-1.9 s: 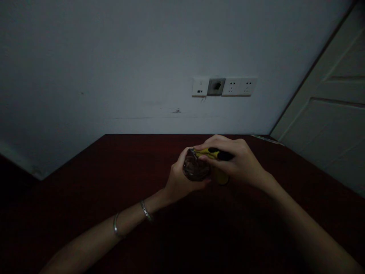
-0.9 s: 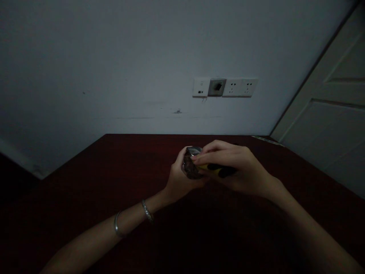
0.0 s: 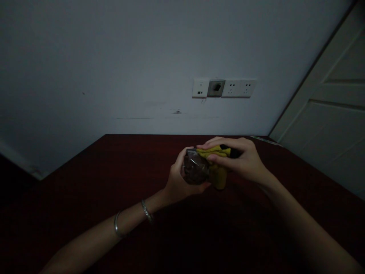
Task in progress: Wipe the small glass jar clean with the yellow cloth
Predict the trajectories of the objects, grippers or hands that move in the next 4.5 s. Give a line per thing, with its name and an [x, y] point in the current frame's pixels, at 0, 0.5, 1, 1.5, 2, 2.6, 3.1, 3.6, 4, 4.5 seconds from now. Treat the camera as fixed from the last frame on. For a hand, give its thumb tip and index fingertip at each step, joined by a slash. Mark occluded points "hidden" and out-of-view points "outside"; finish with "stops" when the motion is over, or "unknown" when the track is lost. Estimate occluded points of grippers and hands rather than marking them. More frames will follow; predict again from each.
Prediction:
small glass jar: [195, 167] [193, 164] [194, 166] [192, 164] [194, 165] [194, 161] [193, 160] [191, 157] [194, 161] [189, 154]
yellow cloth: [217, 161] [217, 163] [215, 161] [214, 161] [210, 164] [212, 154] [213, 157] [213, 161] [215, 156] [214, 161]
left hand: [212, 186]/[195, 149] [212, 181]/[193, 149] [211, 184]/[192, 149] [209, 178]/[192, 148] [211, 179]/[197, 153] [209, 176]/[199, 156] [209, 172]/[198, 155] [207, 168]/[196, 153] [209, 175]/[198, 154] [204, 167]/[192, 149]
right hand: [207, 159]/[201, 150] [207, 168]/[199, 158] [204, 159]/[199, 148] [203, 167]/[195, 156] [202, 167]/[191, 161] [206, 154]/[200, 144] [204, 158]/[198, 150] [205, 165]/[198, 155] [207, 158]/[202, 150] [206, 169]/[198, 158]

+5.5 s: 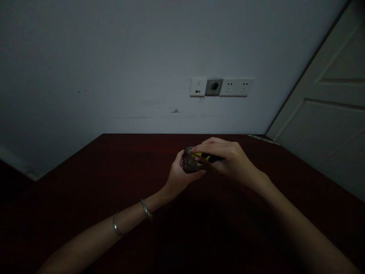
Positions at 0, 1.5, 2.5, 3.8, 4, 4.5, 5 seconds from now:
small glass jar: [191, 161] [192, 164] [190, 161] [193, 160] [195, 161] [194, 157] [198, 157]
yellow cloth: [206, 158] [204, 165] [208, 155] [209, 157] [210, 157] [206, 155] [210, 153]
left hand: [206, 171]/[193, 152] [208, 176]/[193, 151] [205, 172]/[191, 150] [209, 174]/[198, 155] [210, 175]/[199, 156] [206, 165]/[199, 156] [211, 172]/[204, 156]
right hand: [202, 158]/[190, 154] [206, 162]/[190, 163] [199, 155]/[192, 150] [202, 147]/[199, 142] [204, 150]/[199, 140] [197, 178]/[199, 134] [201, 173]/[205, 131]

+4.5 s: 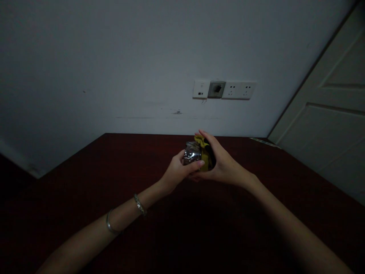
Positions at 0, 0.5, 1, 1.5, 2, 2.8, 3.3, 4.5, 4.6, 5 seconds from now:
small glass jar: [193, 155] [197, 155] [199, 155] [196, 154] [193, 156] [193, 160] [191, 159] [189, 160] [189, 159] [194, 167]
yellow cloth: [205, 152] [210, 151] [213, 155] [211, 153] [215, 155] [212, 156] [213, 154] [211, 160] [212, 163] [217, 156]
left hand: [205, 163]/[199, 154] [210, 170]/[204, 154] [209, 179]/[201, 145] [207, 173]/[195, 147] [205, 174]/[190, 147] [207, 178]/[190, 148] [206, 176]/[189, 149] [203, 176]/[186, 150] [203, 174]/[186, 149] [204, 188]/[191, 153]
right hand: [195, 176]/[199, 131] [200, 172]/[205, 128] [201, 166]/[206, 127] [202, 162]/[205, 126] [209, 145]/[208, 134] [203, 152]/[200, 141] [205, 155]/[196, 149] [202, 164]/[192, 159] [202, 166]/[193, 162] [207, 156]/[200, 150]

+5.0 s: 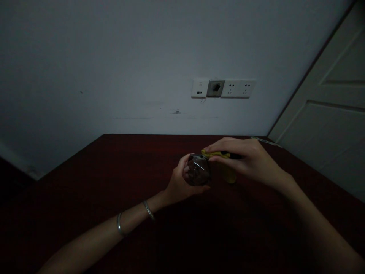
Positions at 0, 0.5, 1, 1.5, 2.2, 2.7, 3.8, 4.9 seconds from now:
small glass jar: [198, 170] [198, 170] [195, 166] [197, 168] [192, 164] [190, 161] [193, 163] [194, 158]
yellow cloth: [222, 160] [218, 163] [219, 168] [215, 160] [209, 166] [217, 164] [216, 162] [218, 161]
left hand: [209, 191]/[194, 156] [211, 192]/[196, 156] [208, 184]/[192, 154] [209, 189]/[195, 152] [204, 182]/[190, 151] [200, 176]/[185, 149] [202, 182]/[190, 151] [206, 179]/[195, 150]
right hand: [213, 160]/[205, 154] [210, 168]/[201, 162] [209, 176]/[201, 172] [206, 160]/[201, 153] [203, 168]/[194, 163] [209, 168]/[200, 162] [209, 165]/[201, 159] [211, 163]/[201, 154]

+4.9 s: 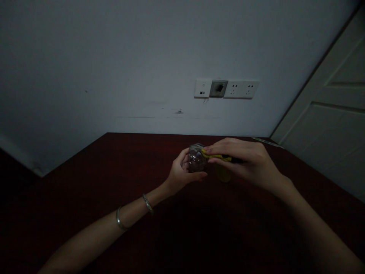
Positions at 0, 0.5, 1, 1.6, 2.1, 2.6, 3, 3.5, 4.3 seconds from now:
yellow cloth: [220, 161] [221, 163] [222, 160] [222, 161] [224, 167] [219, 164] [211, 166] [209, 170] [210, 170]
right hand: [213, 163]/[204, 154] [214, 168]/[205, 159] [214, 160]/[207, 153] [216, 161]/[209, 153] [215, 171]/[207, 163] [210, 166]/[203, 158] [208, 166]/[200, 163] [204, 170]/[197, 169] [206, 170]/[199, 170]

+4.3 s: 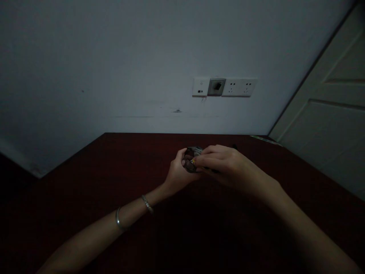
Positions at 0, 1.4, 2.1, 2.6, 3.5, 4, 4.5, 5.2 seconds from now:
small glass jar: [193, 160] [199, 164] [193, 152] [197, 153] [197, 157] [195, 159] stops
yellow cloth: [206, 167] [217, 156] [206, 149] [209, 151] [210, 149] [207, 152] [215, 155] [221, 155]
left hand: [205, 175]/[191, 150] [210, 185]/[199, 154] [204, 164]/[195, 151] [208, 163]/[201, 153] [208, 177]/[192, 145] [207, 175]/[191, 149] [208, 178]/[191, 145] [207, 178]/[191, 147]
right hand: [202, 167]/[196, 167] [210, 147]/[207, 140] [200, 173]/[196, 133] [200, 170]/[201, 132] [198, 170]/[204, 126] [199, 167]/[198, 133] [210, 151]/[206, 129] [213, 156]/[209, 145]

